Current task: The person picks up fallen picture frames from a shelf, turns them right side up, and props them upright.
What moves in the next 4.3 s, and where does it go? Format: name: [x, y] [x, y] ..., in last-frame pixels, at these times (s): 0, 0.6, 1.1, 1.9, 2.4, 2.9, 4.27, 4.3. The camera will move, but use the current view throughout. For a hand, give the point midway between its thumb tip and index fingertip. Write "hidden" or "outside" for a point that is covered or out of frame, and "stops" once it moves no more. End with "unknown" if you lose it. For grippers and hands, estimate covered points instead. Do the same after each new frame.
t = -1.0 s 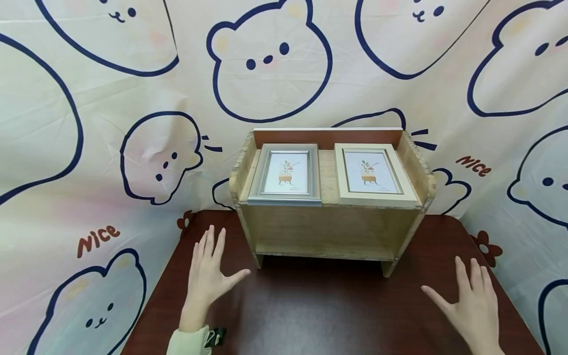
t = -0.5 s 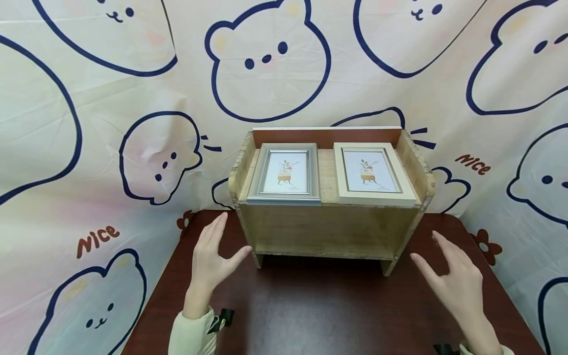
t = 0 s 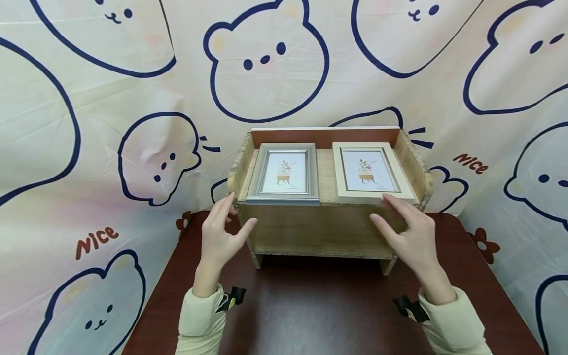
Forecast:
silver-gray picture frame: [285, 173] [285, 173] [285, 173] [286, 172] [285, 173] [284, 168] [290, 145] [290, 145]
left hand: [240, 206] [248, 198] [249, 193] [249, 190] [248, 194] [248, 198] [256, 179] [256, 179]
right hand: [372, 207] [325, 175] [312, 165] [310, 168] [309, 170] [307, 168] [318, 149] [318, 149]

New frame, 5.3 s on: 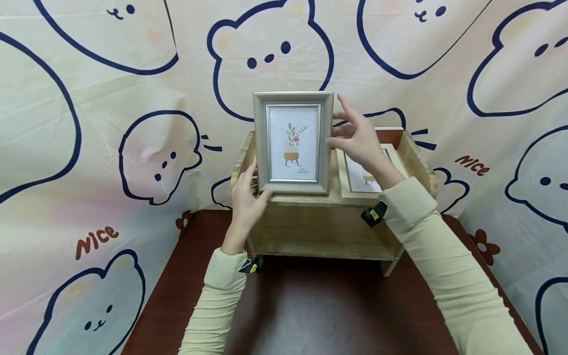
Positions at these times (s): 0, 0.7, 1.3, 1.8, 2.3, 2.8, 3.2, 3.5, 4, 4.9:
left hand: [259, 176] [262, 177] [262, 182] [263, 185] [263, 186] [265, 185] [257, 165] [258, 156] [265, 158] [268, 158]
right hand: [326, 117] [323, 110] [321, 106] [319, 104] [306, 102] [295, 107] [293, 108] [293, 106] [291, 101] [277, 114]

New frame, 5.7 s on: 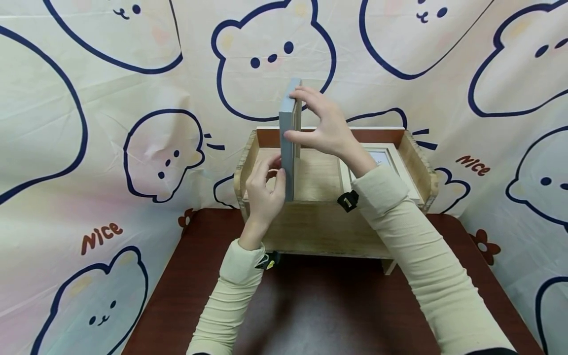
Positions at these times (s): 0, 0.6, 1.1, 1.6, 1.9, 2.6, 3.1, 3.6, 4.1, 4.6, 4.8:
silver-gray picture frame: [290, 139] [293, 139] [294, 138] [287, 139] [282, 139] [279, 142] stops
left hand: [277, 161] [281, 163] [280, 158] [263, 159] [254, 159] [252, 164] [276, 165] [281, 165] [277, 163] stops
right hand: [282, 114] [288, 115] [288, 115] [275, 115] [264, 116] [254, 122] [258, 127] [258, 127] [256, 124] [256, 120] [258, 116]

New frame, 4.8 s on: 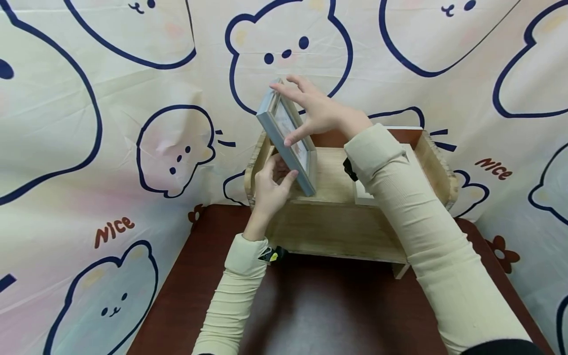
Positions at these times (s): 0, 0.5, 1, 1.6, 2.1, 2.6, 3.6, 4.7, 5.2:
left hand: [288, 163] [286, 163] [282, 161] [278, 161] [284, 160] [276, 160] [254, 152] [248, 147] [264, 154]
right hand: [272, 113] [271, 114] [275, 108] [282, 105] [284, 106] [292, 102] [309, 105] [313, 103] [353, 122]

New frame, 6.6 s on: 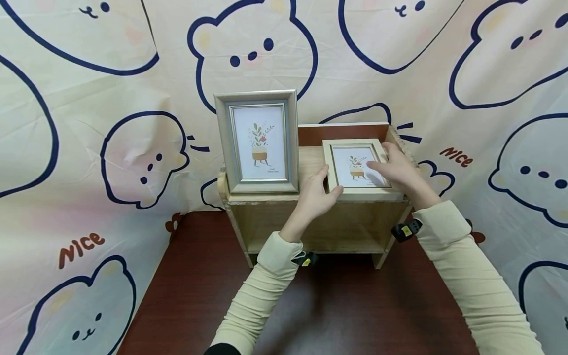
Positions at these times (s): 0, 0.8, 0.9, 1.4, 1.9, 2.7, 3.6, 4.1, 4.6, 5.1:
cream picture frame: [359, 167] [357, 149] [357, 148] [361, 144] [363, 143] [362, 138] [360, 135] stops
left hand: [329, 175] [326, 172] [326, 172] [325, 172] [326, 173] [324, 176] [327, 179] [335, 181] [336, 181] [341, 183]
right hand: [371, 151] [381, 139] [381, 139] [387, 132] [393, 110] [388, 101] [373, 87] [365, 88] [356, 102] [354, 111]

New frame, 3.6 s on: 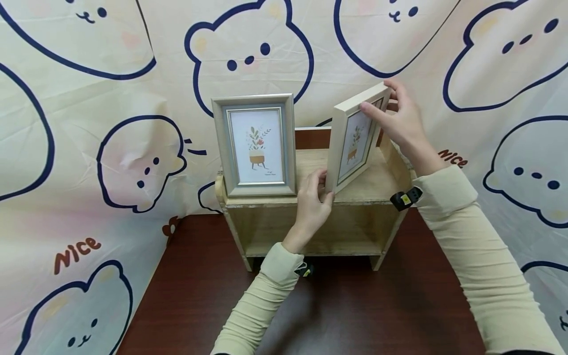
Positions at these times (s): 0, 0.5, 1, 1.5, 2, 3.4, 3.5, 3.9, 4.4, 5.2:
left hand: [324, 182] [332, 183] [333, 183] [338, 185] [338, 166] [313, 169] [314, 169] [317, 163] [333, 164] [338, 161]
right hand: [368, 90] [360, 91] [352, 105] [350, 114] [358, 114] [332, 120] [332, 120] [333, 118] [333, 116] [333, 113]

